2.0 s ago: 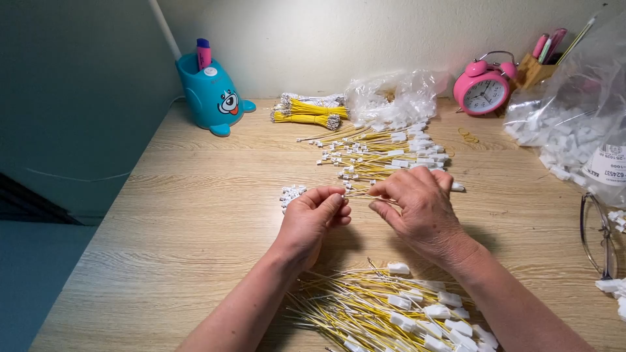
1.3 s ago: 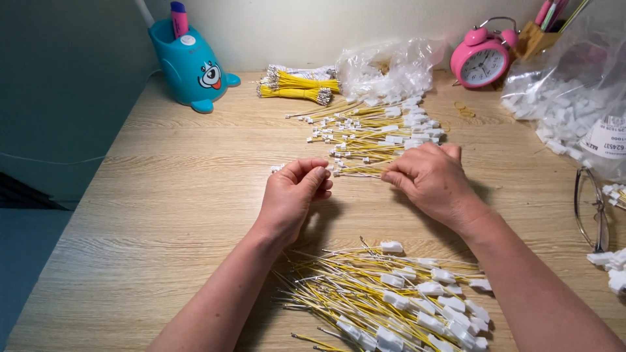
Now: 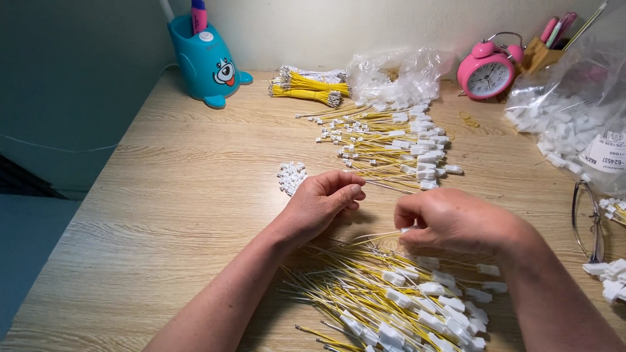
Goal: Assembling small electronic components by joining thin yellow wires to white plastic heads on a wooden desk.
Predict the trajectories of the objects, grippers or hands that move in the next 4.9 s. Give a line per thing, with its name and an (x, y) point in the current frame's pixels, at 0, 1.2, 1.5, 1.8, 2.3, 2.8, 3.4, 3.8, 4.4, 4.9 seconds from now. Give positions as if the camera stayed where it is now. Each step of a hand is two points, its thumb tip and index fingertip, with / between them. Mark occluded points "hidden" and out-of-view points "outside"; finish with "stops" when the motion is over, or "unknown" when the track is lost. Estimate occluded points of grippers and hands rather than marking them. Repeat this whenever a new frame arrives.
yellow and white wire pair with white plug: (381, 236) (397, 182) (392, 189) (387, 199) (384, 200) (382, 196) (379, 195) (379, 197) (382, 195) (387, 193)
left hand: (359, 189)/(365, 185) (353, 193)/(356, 189) (349, 200)/(350, 202) (342, 194)/(343, 202) (347, 203)/(350, 207) (348, 196)/(349, 197) (297, 173)/(301, 166) (311, 193)/(307, 190) (336, 180)/(338, 176) (343, 179)/(347, 174)
right hand: (407, 241)/(411, 238) (435, 188)/(444, 183) (431, 196)/(437, 189) (425, 212)/(428, 207) (359, 195)/(359, 194) (355, 193)/(353, 195) (357, 193)/(356, 193) (356, 194)/(356, 194) (360, 195)/(359, 192) (363, 189)/(362, 185)

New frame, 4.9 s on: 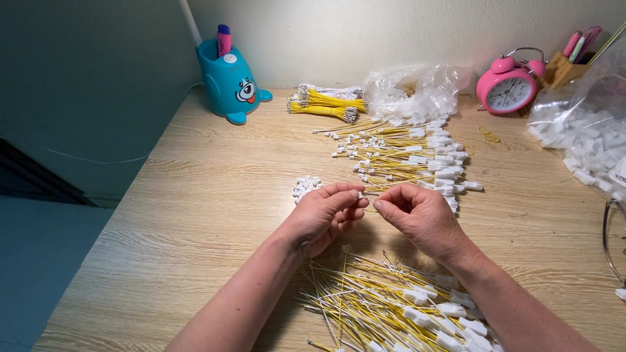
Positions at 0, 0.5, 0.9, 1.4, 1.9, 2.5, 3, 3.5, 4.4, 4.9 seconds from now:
left hand: (359, 194)/(363, 189) (361, 191)/(367, 192) (361, 191)/(367, 194) (363, 191)/(369, 196) (364, 192)/(369, 199) (365, 193)/(369, 200) (366, 197)/(369, 205) (359, 189)/(364, 198) stops

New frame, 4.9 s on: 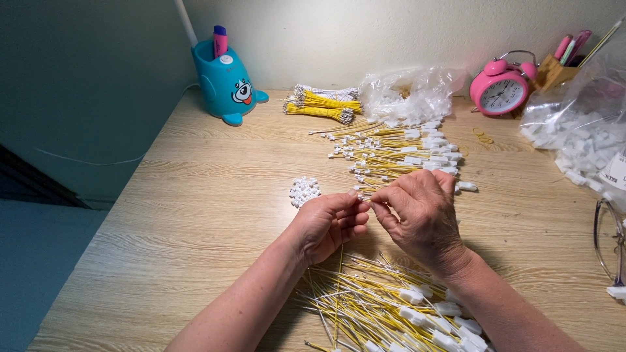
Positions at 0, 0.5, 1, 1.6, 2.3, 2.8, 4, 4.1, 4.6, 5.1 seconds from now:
yellow and white wire pair with white plug: (406, 209) (408, 211) (409, 212) (408, 212) (406, 224) (420, 219) stops
yellow and white wire pair with white plug: hidden hidden hidden hidden hidden hidden (381, 224) (382, 222) (381, 221) (389, 208)
small white plastic connector: (361, 198) (362, 197) (362, 198) (364, 198) (365, 213) (391, 218) stops
left hand: (356, 191)/(363, 201) (357, 191)/(364, 202) (358, 191)/(363, 201) (360, 192)/(363, 203) (336, 179)/(338, 172) (348, 187)/(353, 179) (360, 206)/(374, 215) (366, 224)/(374, 223) (363, 225)/(363, 223) (350, 201)/(344, 213)
right hand: (371, 198)/(377, 203) (373, 199)/(378, 207) (376, 197)/(376, 208) (372, 198)/(374, 204) (376, 211)/(379, 207) (361, 289)/(370, 285) (416, 230)/(436, 248) (412, 226)/(432, 243) (413, 236)/(419, 239) (409, 222)/(402, 223)

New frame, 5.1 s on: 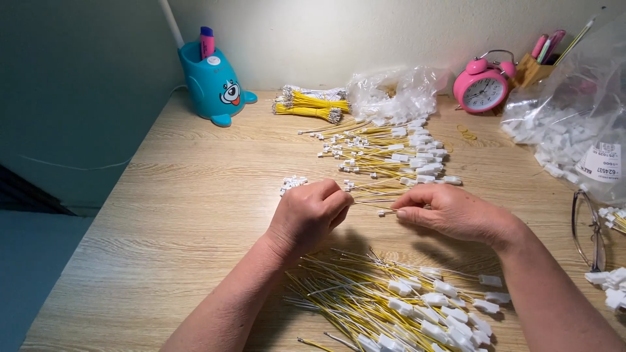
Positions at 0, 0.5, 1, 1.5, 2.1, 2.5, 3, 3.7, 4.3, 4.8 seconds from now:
yellow and white wire pair with white plug: (379, 202) (394, 189) (361, 189) (375, 198) (384, 205) (390, 201) (386, 212) (383, 218) (385, 214) (391, 209)
left hand: (341, 196)/(335, 208) (357, 195)/(344, 174) (365, 185)/(362, 188) (339, 173)/(339, 179) (362, 191)/(362, 191) (365, 192)/(363, 191) (298, 179)/(301, 171) (307, 205)/(306, 205) (344, 193)/(347, 185) (348, 191)/(350, 189)
right hand: (399, 216)/(393, 218) (404, 193)/(398, 196) (384, 206)/(378, 206) (400, 214)/(400, 221) (363, 199)/(360, 204) (367, 193)/(367, 194) (361, 210)/(364, 215) (360, 216)/(361, 219) (361, 209)/(362, 212) (365, 205)/(364, 206)

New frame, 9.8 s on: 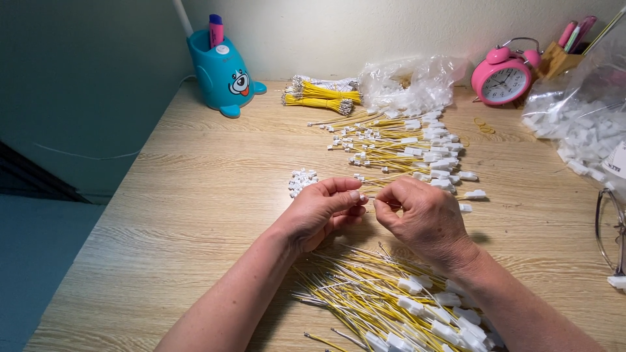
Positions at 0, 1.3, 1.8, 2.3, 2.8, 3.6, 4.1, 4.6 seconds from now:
yellow and white wire pair with white plug: (412, 203) (412, 202) (409, 204) (398, 203) (397, 203) (402, 203) stops
left hand: (358, 194)/(358, 186) (362, 192)/(364, 200) (363, 196)/(364, 203) (356, 188)/(358, 195) (358, 190)/(360, 195) (360, 190)/(363, 197) stops

